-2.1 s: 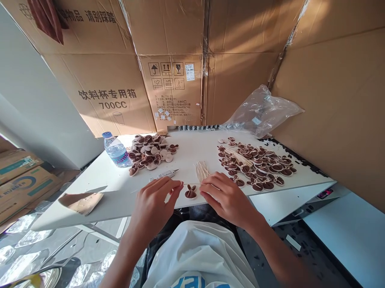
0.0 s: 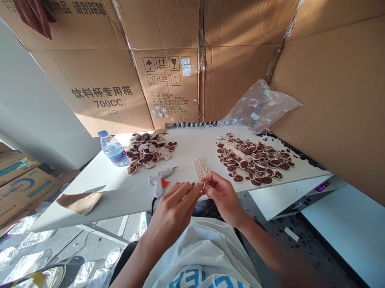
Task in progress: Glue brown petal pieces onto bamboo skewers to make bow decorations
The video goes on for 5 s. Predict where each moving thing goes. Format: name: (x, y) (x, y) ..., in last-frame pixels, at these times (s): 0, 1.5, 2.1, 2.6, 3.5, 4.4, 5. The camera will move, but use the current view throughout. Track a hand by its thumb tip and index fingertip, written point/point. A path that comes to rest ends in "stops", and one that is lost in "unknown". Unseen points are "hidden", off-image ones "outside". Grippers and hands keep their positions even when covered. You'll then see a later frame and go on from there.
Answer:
short cream cord for a bow: (203, 186) (202, 191) (199, 191) stops
left hand: (197, 195)/(207, 187) (202, 191)/(200, 195) (201, 193)/(200, 197) (200, 190)/(198, 195) (198, 193)/(198, 194) stops
right hand: (202, 184)/(204, 191) (202, 192)/(206, 195) (201, 198)/(200, 194) (201, 191)/(206, 193) (200, 198)/(201, 197) (198, 199)/(203, 201) (203, 191)/(208, 193)

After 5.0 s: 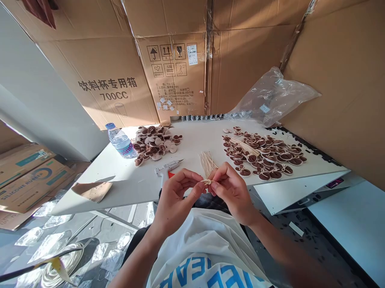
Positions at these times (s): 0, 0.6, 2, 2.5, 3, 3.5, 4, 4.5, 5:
short cream cord for a bow: (206, 182) (204, 181) (205, 179) (204, 177) (205, 178) (203, 179) (205, 186) (205, 184) (204, 191)
left hand: (207, 182)/(204, 184) (205, 182)/(201, 185) (200, 175)/(198, 178) (201, 178)/(200, 178) (200, 178)/(201, 183) (198, 178)/(198, 184) (203, 187)/(203, 183) (200, 188)/(204, 189) (200, 186)/(203, 192)
right hand: (211, 182)/(216, 185) (209, 185)/(213, 187) (213, 180)/(211, 180) (211, 181)/(211, 177) (213, 179)/(214, 182) (211, 181)/(213, 183) (208, 190)/(204, 187) (206, 190)/(202, 183) (207, 188)/(203, 192)

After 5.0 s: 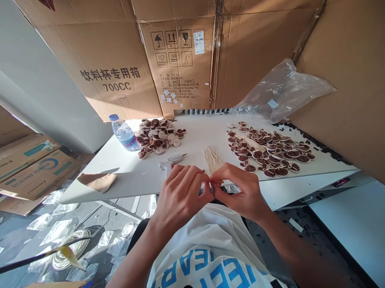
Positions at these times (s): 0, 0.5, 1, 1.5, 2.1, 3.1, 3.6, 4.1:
left hand: (206, 180)/(209, 186) (207, 182)/(210, 189) (207, 182)/(210, 183) (205, 187)/(205, 198) (206, 193)/(208, 195) (203, 189)/(204, 194) (199, 186)/(202, 188) (211, 191)/(215, 186)
right hand: (214, 182)/(209, 186) (214, 186)/(215, 190) (211, 185)/(212, 183) (212, 192)/(215, 198) (212, 194)/(215, 195) (212, 193)/(214, 196) (216, 187)/(213, 181) (214, 190)/(215, 188)

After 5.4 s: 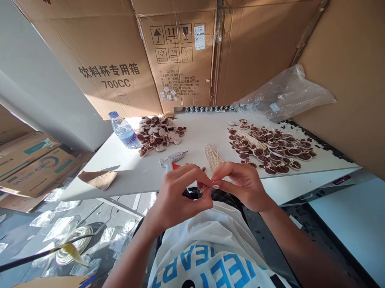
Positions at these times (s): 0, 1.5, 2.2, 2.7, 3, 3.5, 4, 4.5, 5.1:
white hot glue gun with red trigger: (171, 160) (171, 160) (171, 160) (171, 160) (171, 160) (171, 160) (171, 160) (167, 162) (228, 158)
short cream cord for a bow: (215, 186) (214, 169) (216, 167) (213, 170) (212, 170) (208, 170) (184, 165) (146, 161) (175, 164)
left hand: (206, 189)/(213, 190) (211, 176)/(211, 173) (211, 178)/(215, 176) (210, 174)/(211, 175) (210, 174)/(209, 173) (210, 175)/(211, 172) (183, 164)/(182, 163) (143, 159)/(142, 156) (178, 166)/(178, 169)
right hand: (214, 185)/(216, 183) (214, 176)/(214, 172) (213, 172)/(213, 171) (214, 173)/(211, 172) (213, 174)/(213, 172) (210, 174)/(209, 175) (196, 170)/(196, 178) (164, 176)/(170, 170) (214, 173)/(214, 158)

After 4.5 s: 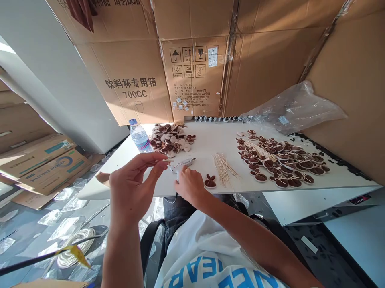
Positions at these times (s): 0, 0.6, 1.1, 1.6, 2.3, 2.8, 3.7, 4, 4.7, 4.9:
white hot glue gun with red trigger: (180, 167) (243, 165) (229, 173) (241, 169) (233, 179) (233, 179) (234, 178) (237, 176) (256, 166) (256, 167)
brown bunny-shaped petal piece: (210, 182) (210, 182) (208, 177) (201, 159) (203, 156) (203, 156) (204, 156) (205, 157) (226, 169) (226, 168)
short cream cord for a bow: (169, 164) (190, 169) hidden hidden hidden hidden hidden (206, 167) (225, 179) (224, 178)
left hand: (168, 161)/(166, 159) (193, 170)/(192, 174) (208, 183)/(210, 184) (204, 165)/(204, 166) (203, 168)/(207, 166) (203, 168)/(208, 167) (202, 167)/(207, 166) (203, 168)/(207, 166) (222, 177)/(227, 178) (218, 175)/(224, 176)
right hand: (176, 181)/(181, 175) (226, 180)/(226, 166) (218, 181)/(215, 181) (229, 178)/(224, 174) (223, 183)/(217, 194) (224, 183)/(220, 196) (224, 183)/(217, 195) (227, 180)/(217, 190) (228, 175)/(230, 183) (228, 173)/(229, 175)

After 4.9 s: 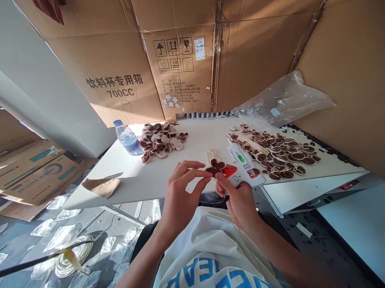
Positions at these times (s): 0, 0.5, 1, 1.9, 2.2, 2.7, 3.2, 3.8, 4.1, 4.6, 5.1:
white hot glue gun with red trigger: (244, 166) (240, 167) (239, 169) (236, 170) (236, 170) (235, 171) (234, 172) (238, 169) (236, 170) (238, 169) (233, 171)
brown bunny-shaped petal piece: (215, 168) (211, 171) (209, 174) (208, 175) (207, 175) (206, 178) (204, 180) (206, 184) stops
left hand: (207, 176)/(213, 177) (206, 177)/(202, 175) (207, 180)/(199, 177) (207, 179)/(199, 175) (206, 178)/(198, 172) (206, 180)/(205, 179) (205, 182)/(207, 181) (204, 185)/(208, 186) (203, 184)/(207, 187) (204, 184)/(207, 186) (202, 183)/(203, 189)
right hand: (217, 173)/(220, 174) (213, 175)/(214, 172) (212, 178)/(214, 176) (212, 181)/(213, 173) (214, 180)/(211, 175) (212, 181)/(215, 192) (212, 181)/(212, 191) (215, 175)/(211, 174) (213, 176)/(211, 174) (215, 175)/(213, 173) (213, 176)/(210, 175)

